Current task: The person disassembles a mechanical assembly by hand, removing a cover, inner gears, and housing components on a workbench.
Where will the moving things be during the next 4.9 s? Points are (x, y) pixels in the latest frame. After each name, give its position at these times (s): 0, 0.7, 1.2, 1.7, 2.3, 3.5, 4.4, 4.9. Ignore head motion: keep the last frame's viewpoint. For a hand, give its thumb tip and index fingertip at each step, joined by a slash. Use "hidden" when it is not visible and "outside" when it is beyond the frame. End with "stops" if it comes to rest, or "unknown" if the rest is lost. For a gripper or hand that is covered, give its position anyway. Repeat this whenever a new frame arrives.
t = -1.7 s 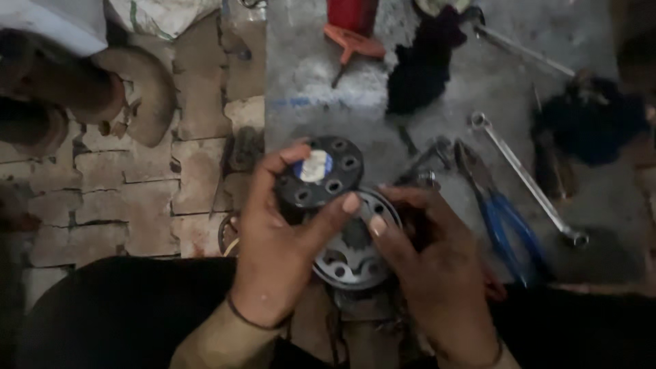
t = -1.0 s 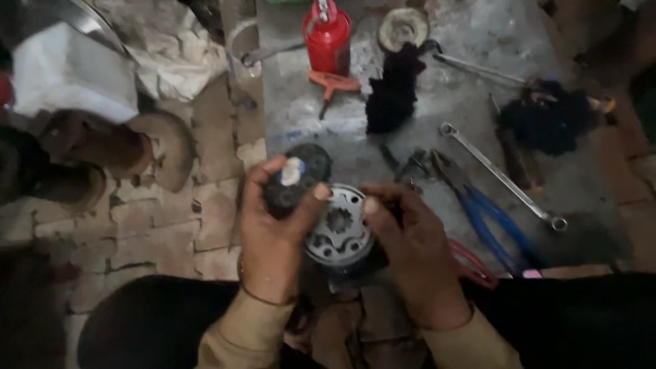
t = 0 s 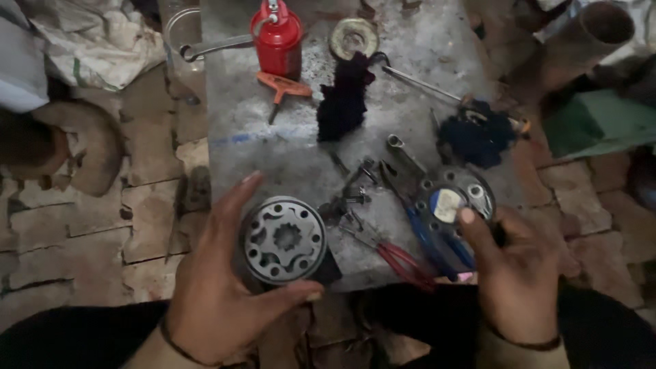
black round end cover with barcode label: (454, 204) (344, 197) (341, 192) (350, 194) (398, 212) (393, 209) (383, 202) (377, 200)
cylindrical housing with silver star gear: (286, 240) (287, 232) (286, 231) (287, 231) (287, 233) (275, 224) (287, 229) (285, 225)
left hand: (320, 290)/(258, 174) (324, 268)/(254, 188) (321, 263)/(255, 185) (321, 269)/(260, 188) (309, 276)/(263, 186) (299, 279)/(244, 172) (308, 273)/(274, 196) (293, 255)/(281, 199)
right hand: (469, 216)/(472, 217) (362, 214)/(365, 189) (350, 206)/(353, 185) (362, 208)/(368, 188) (413, 229)/(401, 215) (402, 235)/(403, 225) (385, 221)/(385, 217) (381, 218)/(382, 215)

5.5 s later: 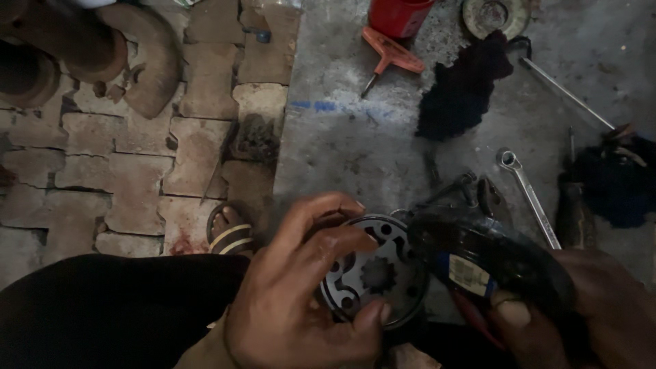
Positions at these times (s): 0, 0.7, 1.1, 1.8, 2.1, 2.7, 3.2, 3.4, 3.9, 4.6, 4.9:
black round end cover with barcode label: (488, 264) (495, 271) (499, 274) (503, 276) (504, 278) (462, 272) (415, 248) (410, 249) (461, 237) (480, 244) (482, 248)
cylindrical housing with silver star gear: (374, 273) (376, 272) (375, 271) (374, 268) (375, 269) (368, 272) (348, 266) (346, 268) (358, 274) (373, 275) (375, 276)
left hand: (381, 308)/(367, 243) (394, 305)/(371, 231) (391, 309)/(390, 237) (379, 305)/(382, 234) (379, 304)/(368, 244) (378, 306)/(357, 234) (381, 308)/(322, 202) (380, 306)/(324, 199) (400, 347)/(337, 192) (396, 344)/(346, 204) (397, 342)/(343, 204)
right hand: (491, 293)/(482, 283) (480, 294)/(473, 281) (479, 294)/(471, 279) (473, 292)/(467, 277) (476, 291)/(471, 277) (472, 294)/(471, 276) (436, 283)/(438, 247) (428, 277)/(444, 240) (513, 247)/(500, 239) (529, 256)/(499, 247) (530, 262)/(505, 252)

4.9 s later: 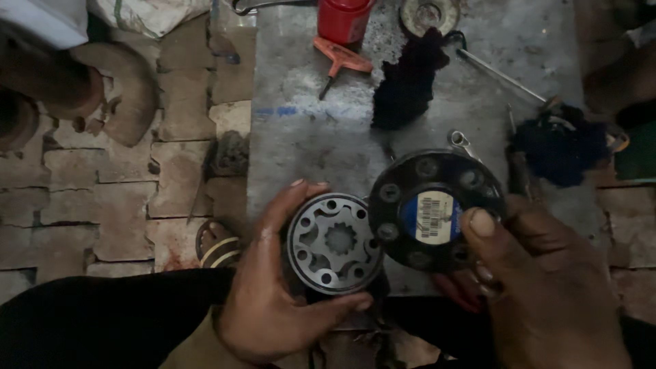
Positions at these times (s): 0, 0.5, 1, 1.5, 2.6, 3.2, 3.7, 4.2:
black round end cover with barcode label: (436, 212) (410, 220) (380, 240) (481, 225) (452, 231) (377, 243) (368, 241) (352, 246)
cylindrical housing with silver star gear: (336, 243) (332, 247) (313, 262) (339, 245) (326, 250) (310, 256) (311, 283) hidden
left hand: (364, 300)/(300, 183) (359, 303)/(316, 190) (364, 301)/(314, 187) (361, 301)/(321, 190) (351, 297)/(308, 195) (358, 301)/(310, 181) (356, 299)/(320, 186) (357, 303)/(315, 190)
right hand: (473, 216)/(457, 214) (447, 221)/(439, 217) (413, 235)/(408, 228) (499, 217)/(494, 210) (488, 220)/(472, 224) (408, 242)/(405, 216) (401, 241)/(405, 199) (376, 251)/(377, 209)

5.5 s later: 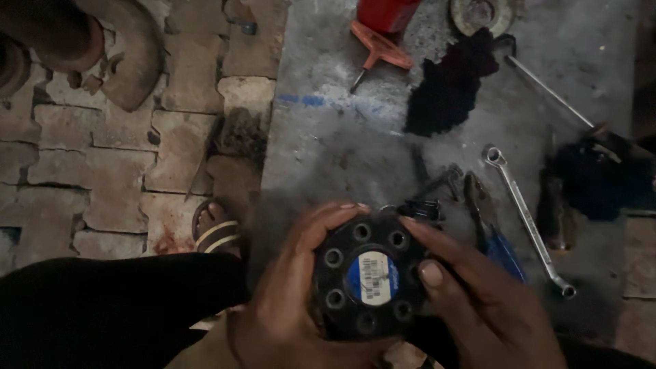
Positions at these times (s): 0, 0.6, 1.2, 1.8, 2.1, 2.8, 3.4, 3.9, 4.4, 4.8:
black round end cover with barcode label: (371, 277) (372, 288) (371, 286) (368, 279) (369, 276) (371, 273) (366, 273) (358, 271) (355, 286) (354, 286)
dark hex-head bolt: hidden hidden hidden hidden (514, 285) hidden hidden hidden (391, 344) (378, 331)
left hand: (388, 338)/(347, 210) (371, 325)/(344, 211) (388, 330)/(352, 208) (380, 335)/(347, 211) (391, 335)/(349, 207) (379, 337)/(350, 207) (376, 329)/(350, 207) (372, 325)/(345, 207) (372, 313)/(342, 220) (375, 319)/(353, 222)
right hand: (429, 267)/(411, 236) (432, 286)/(428, 241) (434, 332)/(430, 247) (495, 315)/(479, 261) (490, 302)/(493, 252) (388, 316)/(398, 297) (394, 319)/(383, 288) (391, 323)/(393, 301) (395, 361)/(391, 323) (383, 334)/(380, 308)

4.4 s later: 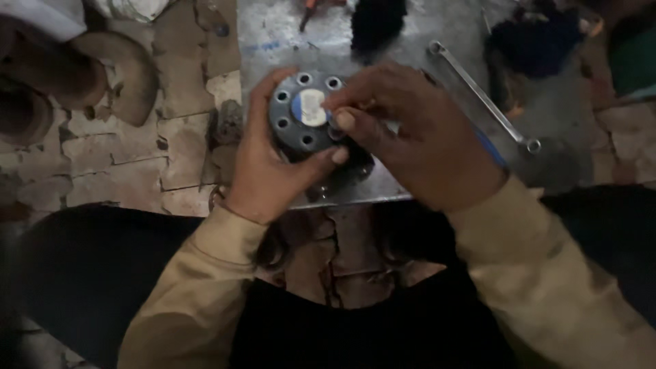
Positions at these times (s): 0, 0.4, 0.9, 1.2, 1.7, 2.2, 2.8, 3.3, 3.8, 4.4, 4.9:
black round end cover with barcode label: (309, 108) (309, 112) (306, 111) (292, 102) (300, 107) (304, 106) (309, 105) (309, 110) (309, 114) (305, 119) (301, 122)
cylindrical housing with silver star gear: (333, 164) (330, 172) (324, 165) (319, 163) (324, 166) (327, 164) (340, 143) (345, 143) (355, 143) (354, 135) (351, 138)
dark hex-head bolt: (337, 127) (333, 136) (329, 132) (328, 130) (325, 127) (317, 108) (325, 121) (329, 130) (330, 137) (322, 143) (318, 144)
left hand: (342, 156)/(291, 71) (343, 155)/(300, 69) (329, 151)/(292, 78) (317, 140)/(294, 97) (324, 141)/(294, 74) (323, 135)/(300, 76) (331, 144)/(300, 76) (336, 149)/(297, 80) (338, 150)/(295, 81) (337, 157)/(290, 85) (335, 161)/(284, 83)

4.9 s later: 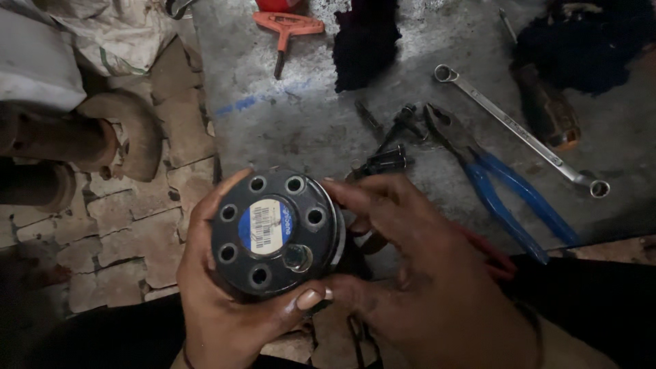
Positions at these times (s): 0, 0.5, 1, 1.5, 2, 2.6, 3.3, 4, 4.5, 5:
black round end cover with barcode label: (271, 231) (269, 232) (263, 239) (261, 242) (271, 238) (281, 237) (328, 209) (337, 192) (309, 204) (293, 205)
cylindrical housing with silver star gear: (338, 246) (336, 242) (332, 246) (333, 253) (343, 256) (305, 261) (258, 267) (264, 258) stops
dark hex-head bolt: (296, 257) (293, 260) (289, 264) (289, 263) (302, 265) hidden hidden hidden (327, 235) hidden
left hand: (319, 284)/(247, 176) (322, 279)/(243, 181) (319, 281)/(229, 187) (318, 280)/(218, 208) (332, 283)/(235, 188) (334, 272)/(249, 183) (321, 298)/(249, 158) (330, 291)/(234, 165) (334, 290)/(233, 160) (312, 305)/(213, 156)
right hand: (322, 286)/(324, 186) (328, 282)/(321, 189) (349, 252)/(319, 191) (327, 286)/(316, 189) (343, 296)/(309, 189) (311, 292)/(321, 250) (401, 228)/(399, 208) (423, 201)/(416, 179) (345, 277)/(329, 176) (296, 265)/(279, 129)

